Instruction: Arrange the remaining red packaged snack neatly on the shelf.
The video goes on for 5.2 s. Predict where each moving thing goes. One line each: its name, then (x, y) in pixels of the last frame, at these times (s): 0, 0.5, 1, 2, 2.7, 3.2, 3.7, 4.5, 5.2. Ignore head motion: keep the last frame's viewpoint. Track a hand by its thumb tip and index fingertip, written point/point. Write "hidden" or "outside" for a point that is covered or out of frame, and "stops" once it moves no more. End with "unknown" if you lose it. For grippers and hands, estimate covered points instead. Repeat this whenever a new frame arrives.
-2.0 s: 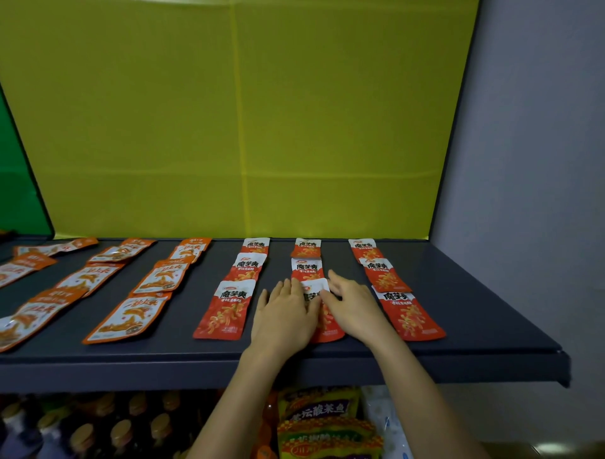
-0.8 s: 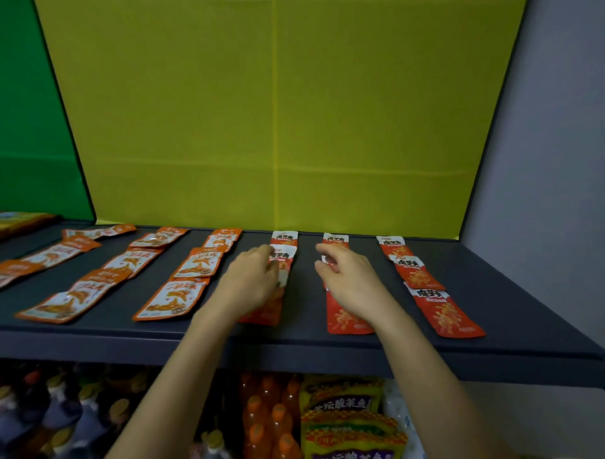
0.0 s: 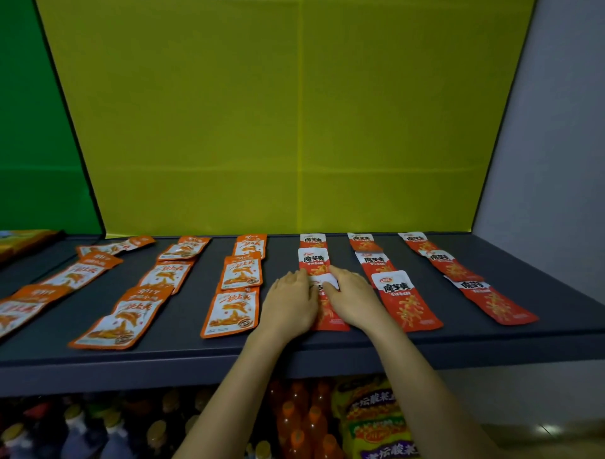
orange and white snack packet: (16, 311) (16, 311) (16, 311) (16, 311) (16, 311) (16, 311) (16, 311) (16, 311) (37, 323)
left hand: (316, 280)/(310, 276) (236, 256)/(234, 250) (229, 288)/(228, 285) (239, 259)/(232, 258) (240, 258)/(231, 257) (146, 242)/(151, 245) (156, 263)/(158, 250) (131, 252)/(137, 252) (20, 294)/(38, 289)
right hand: (324, 279)/(326, 267) (271, 263)/(273, 246) (242, 287)/(250, 271) (255, 256)/(267, 248) (251, 255)/(258, 257) (195, 232)/(201, 227) (170, 263)/(189, 252) (165, 255)/(183, 244) (42, 286)/(77, 271)

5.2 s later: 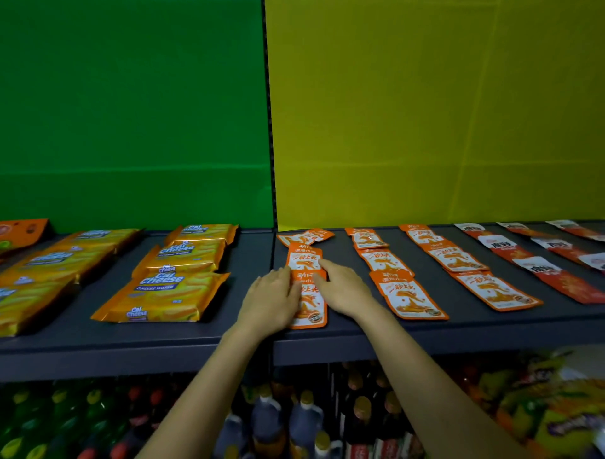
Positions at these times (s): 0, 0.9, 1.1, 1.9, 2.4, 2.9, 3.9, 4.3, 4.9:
left hand: (297, 277)/(291, 274) (288, 237)/(281, 237) (288, 238)/(283, 243) (290, 242)/(288, 251) (285, 246)/(288, 245) (309, 281)/(296, 256) (308, 280)/(302, 278) (299, 288)/(289, 278) (290, 247)/(285, 249)
right hand: (314, 269)/(319, 258) (296, 261)/(309, 254) (297, 263)/(309, 253) (310, 250)/(317, 241) (315, 248)/(316, 244) (319, 273)/(316, 255) (328, 269)/(336, 250) (316, 276)/(323, 258) (315, 246)/(317, 239)

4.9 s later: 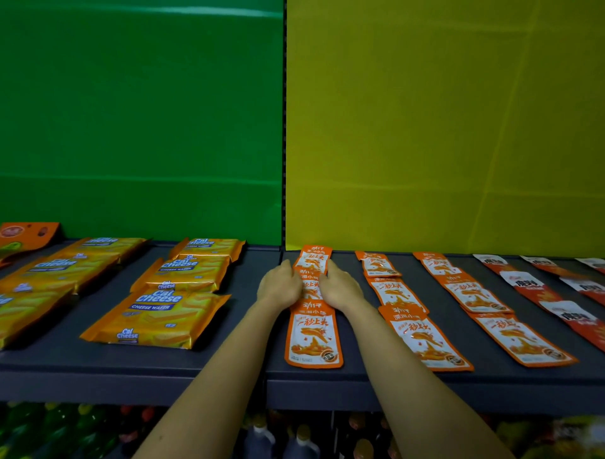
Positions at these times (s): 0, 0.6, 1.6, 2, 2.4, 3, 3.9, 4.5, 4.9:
left hand: (296, 271)/(290, 271) (296, 270)/(291, 261) (258, 240)/(262, 238) (143, 252)/(146, 256) (160, 273)/(160, 261) (161, 278)/(165, 262) (287, 264)/(285, 260) (294, 276)/(298, 269) (290, 269)/(291, 266)
right hand: (322, 271)/(324, 263) (322, 267)/(327, 254) (319, 249)/(320, 235) (242, 248)/(251, 243) (201, 268)/(204, 270) (201, 268)/(216, 266) (316, 277)/(323, 263) (316, 274)/(324, 258) (327, 266)/(331, 258)

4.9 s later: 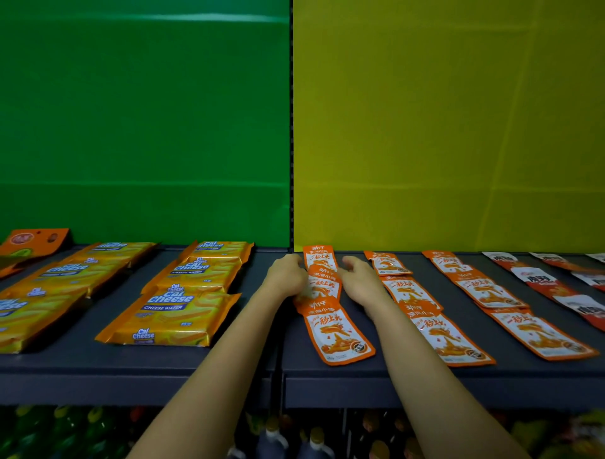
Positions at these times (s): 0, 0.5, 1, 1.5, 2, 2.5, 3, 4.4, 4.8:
left hand: (301, 268)/(302, 266) (317, 311)/(294, 288) (321, 312)/(304, 287) (299, 294)/(289, 270) (157, 268)/(159, 262) (161, 287)/(169, 268) (95, 257)/(113, 246) outside outside
right hand: (338, 265)/(341, 257) (339, 315)/(355, 284) (335, 325)/(346, 289) (325, 307)/(332, 280) (216, 267)/(237, 260) (201, 272)/(217, 258) (179, 255)/(199, 237) (48, 283)/(89, 267) outside

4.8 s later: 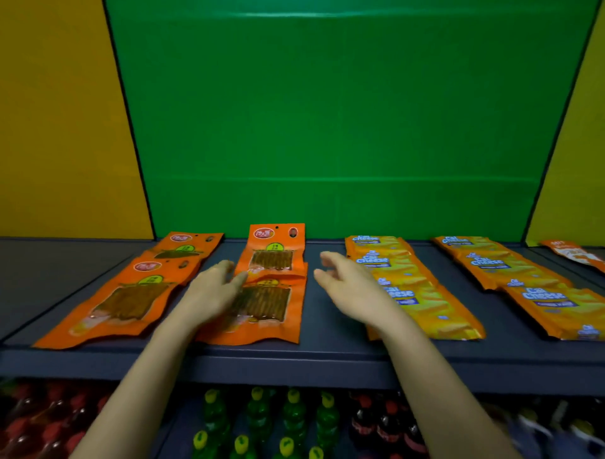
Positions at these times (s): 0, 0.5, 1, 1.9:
left hand: (248, 270)/(237, 260) (254, 282)/(242, 265) (257, 282)/(243, 269) (117, 278)/(123, 263)
right hand: (314, 269)/(318, 253) (278, 279)/(297, 267) (283, 280)/(297, 267) (141, 284)/(169, 274)

